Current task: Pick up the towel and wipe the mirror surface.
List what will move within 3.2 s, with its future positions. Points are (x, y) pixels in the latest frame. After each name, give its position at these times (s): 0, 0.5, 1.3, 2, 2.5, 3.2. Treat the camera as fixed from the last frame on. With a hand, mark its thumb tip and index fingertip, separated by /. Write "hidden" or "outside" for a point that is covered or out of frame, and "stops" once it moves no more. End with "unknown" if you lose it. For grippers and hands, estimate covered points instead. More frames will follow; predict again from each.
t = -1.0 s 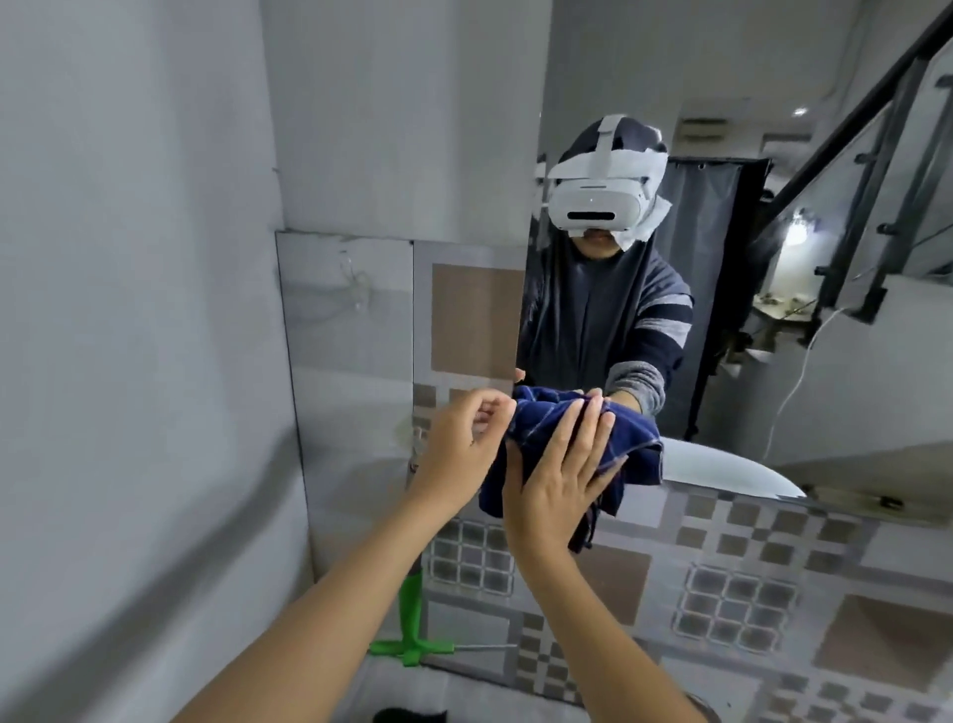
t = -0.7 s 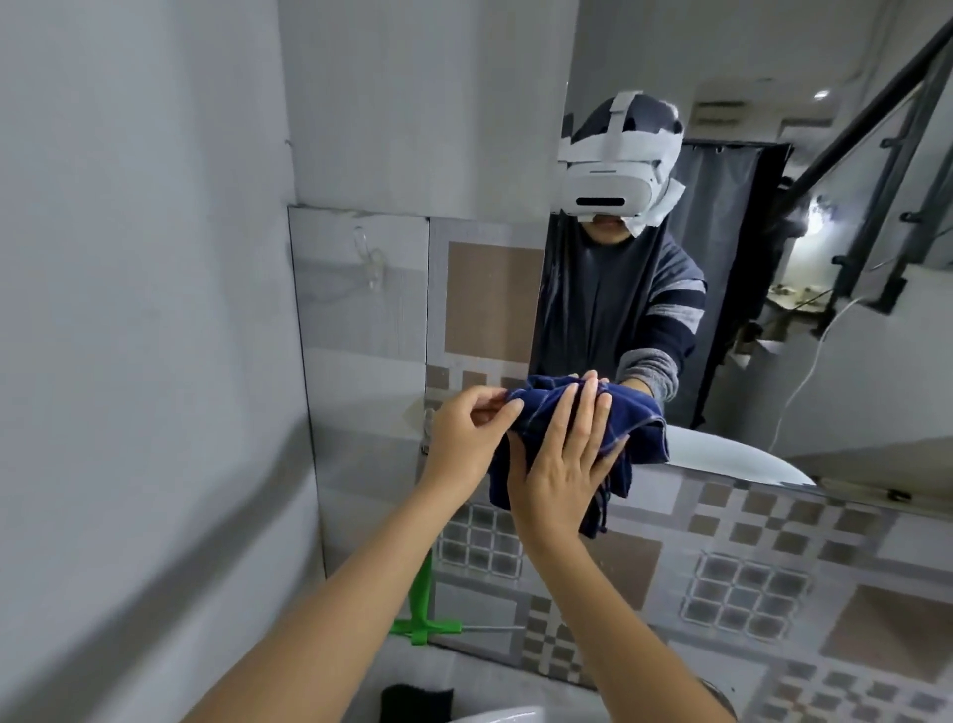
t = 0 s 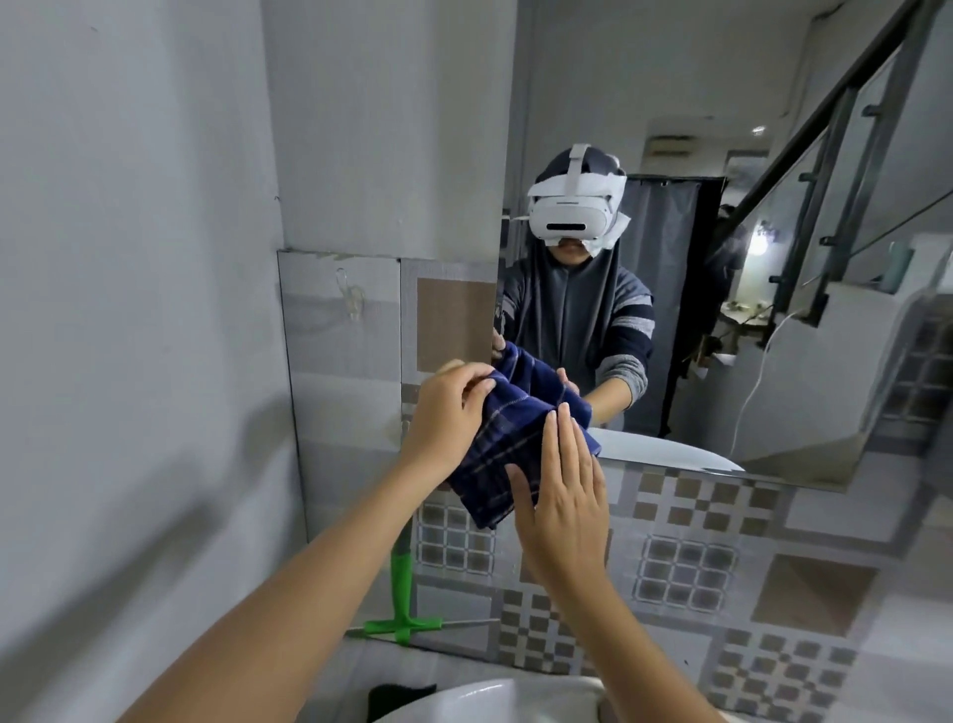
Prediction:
dark blue plaid towel: (509, 440) (465, 457) (441, 501) (391, 402) (344, 331) (342, 335)
left hand: (485, 374)/(491, 366) (431, 372)/(443, 365) (427, 413)/(437, 412) (326, 336)/(347, 330) (298, 277)/(321, 269) (327, 308)/(337, 292)
right hand: (518, 462)/(555, 412) (524, 433)/(522, 394) (464, 433)/(457, 420) (406, 328)/(403, 322) (367, 261)/(368, 267) (348, 298)/(360, 279)

